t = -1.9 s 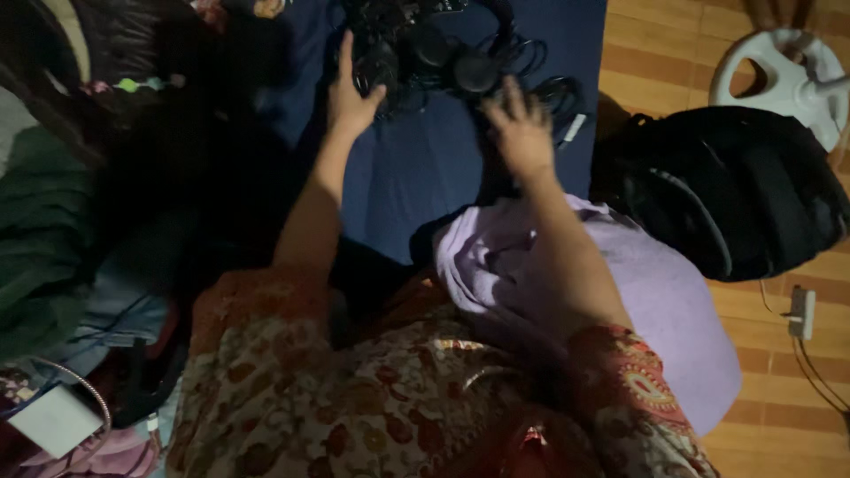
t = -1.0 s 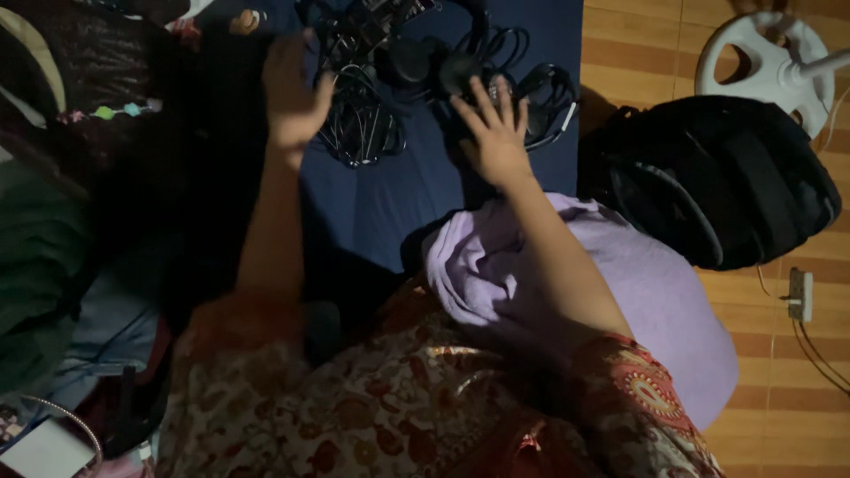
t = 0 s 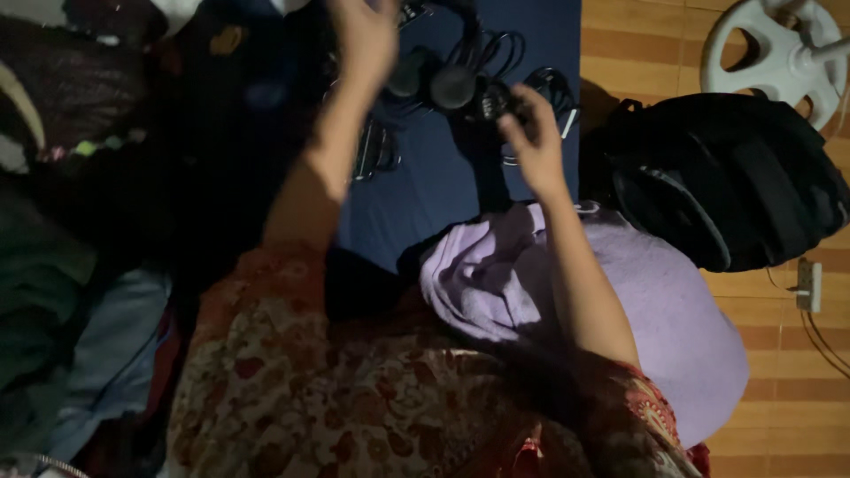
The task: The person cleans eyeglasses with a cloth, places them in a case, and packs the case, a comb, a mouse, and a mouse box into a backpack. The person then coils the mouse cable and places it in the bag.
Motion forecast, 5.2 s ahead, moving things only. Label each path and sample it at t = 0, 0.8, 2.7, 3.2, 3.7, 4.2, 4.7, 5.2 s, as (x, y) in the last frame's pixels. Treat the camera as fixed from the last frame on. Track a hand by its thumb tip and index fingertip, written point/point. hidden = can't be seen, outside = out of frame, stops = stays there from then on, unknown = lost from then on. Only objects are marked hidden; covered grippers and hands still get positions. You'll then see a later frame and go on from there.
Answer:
black wired computer mouse: (497, 102) (505, 101) hidden hidden (789, 402) (726, 374) (706, 381) (712, 393)
blue and white mouse box: (397, 45) (450, 166) (506, 203) stops
black power adapter with bundled cable: (376, 146) (356, 137) (428, 197) stops
left hand: (396, 5)/outside (353, 158)/(340, 102) (577, 185)/(599, 195) (590, 293)/(631, 249) (614, 162)/(610, 154) (684, 173)/(676, 171) (650, 162)/(639, 144) (588, 122)/(584, 121)
right hand: (504, 118)/(520, 84) (461, 188)/(421, 161) unknown

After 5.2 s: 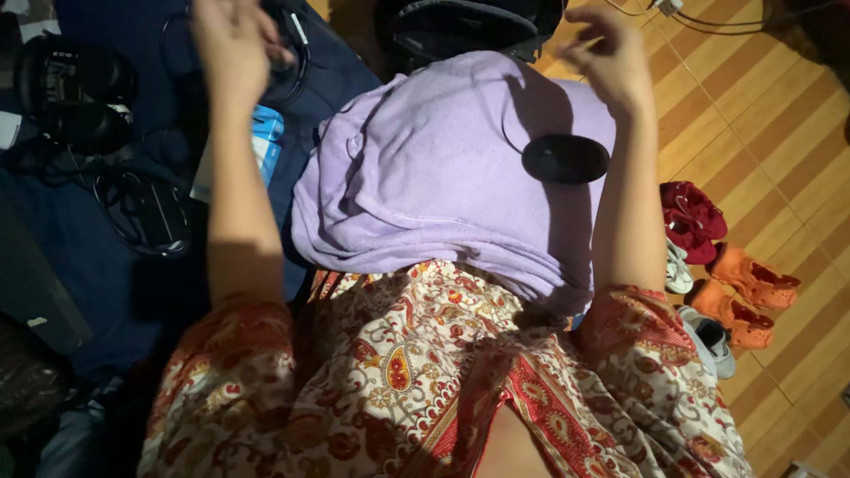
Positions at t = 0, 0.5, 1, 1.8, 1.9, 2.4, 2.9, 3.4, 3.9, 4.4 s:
black wired computer mouse: (564, 158) (571, 155) (565, 160) (557, 154) (570, 148) (555, 145) (566, 143) (547, 142) (540, 144) (498, 198)
left hand: outside outside (355, 10)/(353, 16) outside outside outside (436, 87)/(433, 73) (476, 60)/(472, 45) (448, 117)/(406, 80) (464, 115)/(440, 99)
right hand: (564, 50)/(569, 20) (443, 110)/(441, 27) (605, 44)/(604, 19) (523, 102)/(520, 72) (570, 81)/(558, 53) outside/(721, 10) (574, 12)/outside (503, 101)/(499, 78) (538, 108)/(566, 68) (499, 103)/(498, 82)

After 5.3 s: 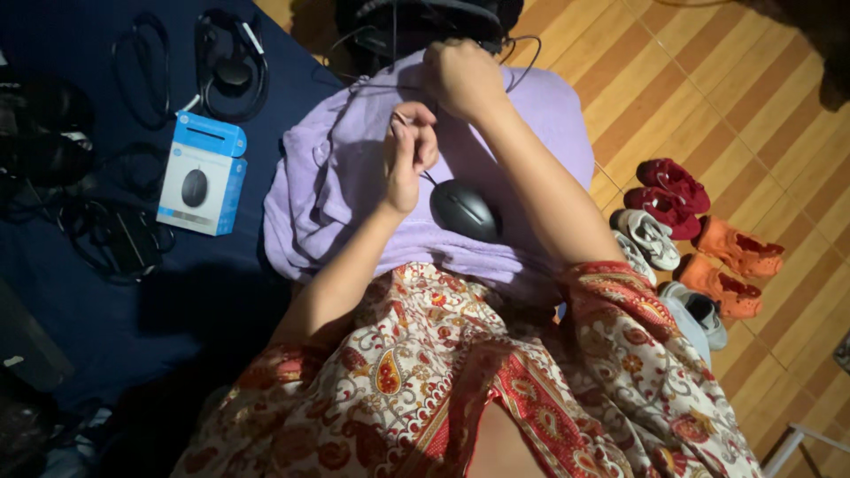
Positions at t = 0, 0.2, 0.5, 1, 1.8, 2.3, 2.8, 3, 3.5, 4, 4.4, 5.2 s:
left hand: (397, 123)/(427, 119) (391, 119)/(416, 120) (416, 95)/(419, 77) (441, 87)/(458, 100) (430, 81)/(468, 66) (442, 84)/(444, 84) (427, 88)/(430, 112) (448, 97)/(448, 121) (460, 129)/(457, 143) (405, 77)/(425, 94) (410, 72)/(430, 99) (433, 85)/(435, 98)
right hand: (424, 78)/(433, 68) (432, 70)/(432, 63) (445, 54)/(452, 47) (466, 82)/(463, 54) (447, 128)/(453, 113) (439, 138)/(436, 128) (449, 133)/(446, 124) (459, 74)/(440, 36) (403, 99)/(385, 78) (492, 87)/(491, 82) (467, 135)/(454, 117) (477, 80)/(471, 62)

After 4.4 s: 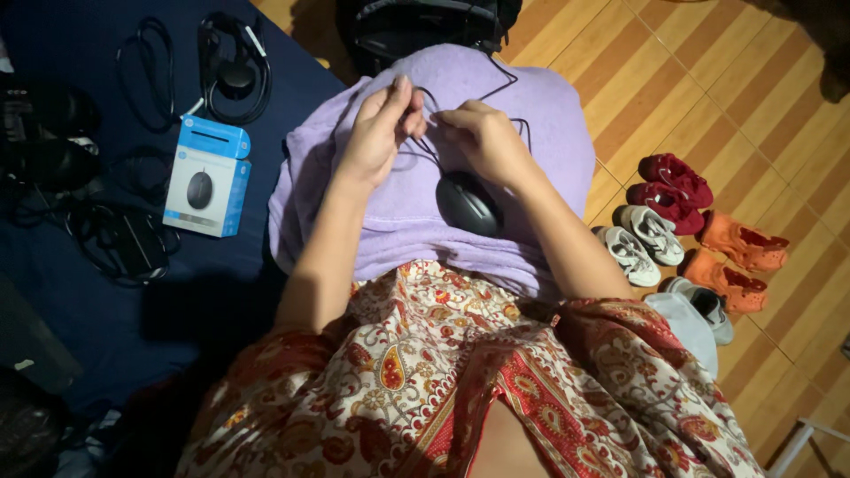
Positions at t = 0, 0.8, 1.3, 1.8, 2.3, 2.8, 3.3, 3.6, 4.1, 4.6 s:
left hand: (394, 79)/(416, 104) (417, 91)/(421, 103) (385, 64)/(414, 98) (376, 61)/(395, 87) (364, 59)/(382, 78) (426, 72)/(449, 80) (413, 70)/(433, 107) (412, 72)/(424, 99) (394, 61)/(416, 68) (374, 57)/(401, 73)
right hand: (456, 137)/(442, 121) (462, 83)/(455, 66) (441, 117)/(437, 136) (458, 162)/(457, 122) (550, 156)/(547, 152) (455, 153)/(450, 142) (434, 54)/(434, 47) (443, 75)/(429, 56) (431, 83)/(428, 40) (430, 133)/(436, 94)

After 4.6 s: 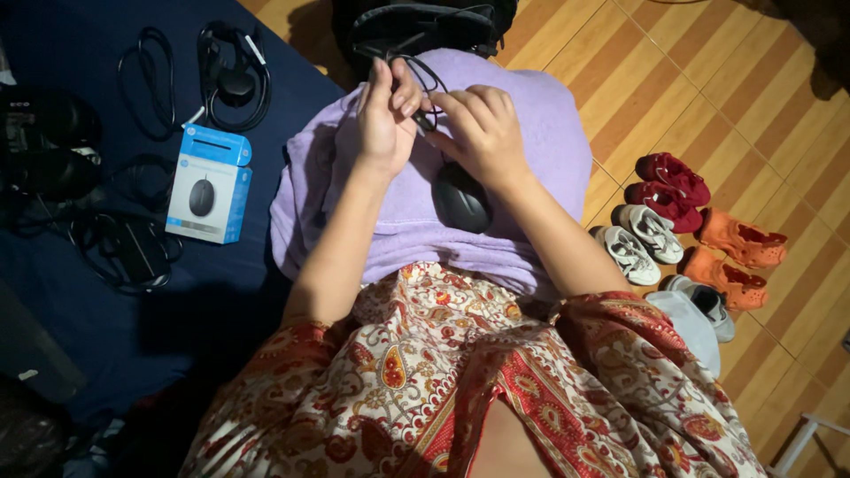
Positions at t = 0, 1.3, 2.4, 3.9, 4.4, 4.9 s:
left hand: (375, 61)/(401, 76) (357, 57)/(377, 94) (342, 65)/(367, 94) (363, 67)/(378, 88) (370, 60)/(385, 81) (368, 57)/(387, 73)
right hand: (431, 136)/(436, 96) (462, 98)/(463, 84) (465, 119)/(473, 93) (501, 132)/(495, 116) (486, 99)/(483, 74) (501, 171)/(487, 159)

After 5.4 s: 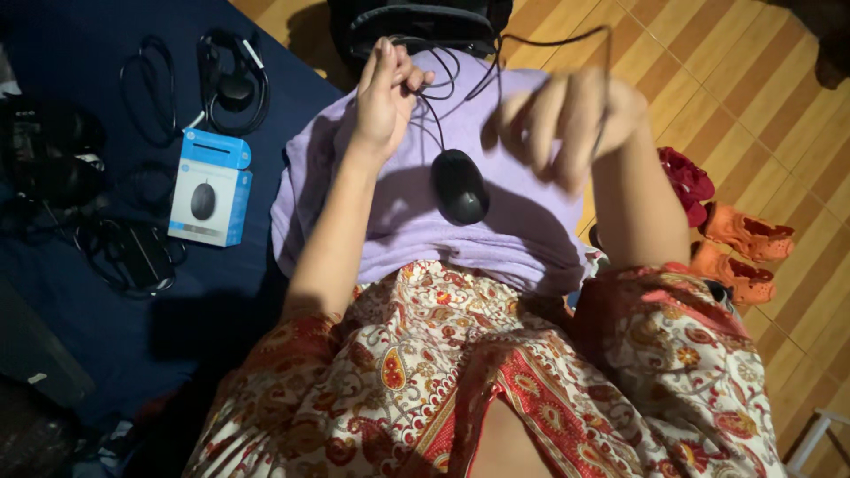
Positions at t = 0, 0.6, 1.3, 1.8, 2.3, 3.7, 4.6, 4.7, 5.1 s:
left hand: (381, 43)/(399, 57) (378, 30)/(399, 45) (388, 19)/(407, 33) (398, 24)/(413, 40) (405, 24)/(418, 45) (402, 28)/(415, 52) (395, 19)/(413, 36) stops
right hand: (576, 163)/(562, 188) (554, 129)/(537, 128) (459, 128)/(466, 119) (777, 74)/(744, 73) outside/(840, 84) unknown

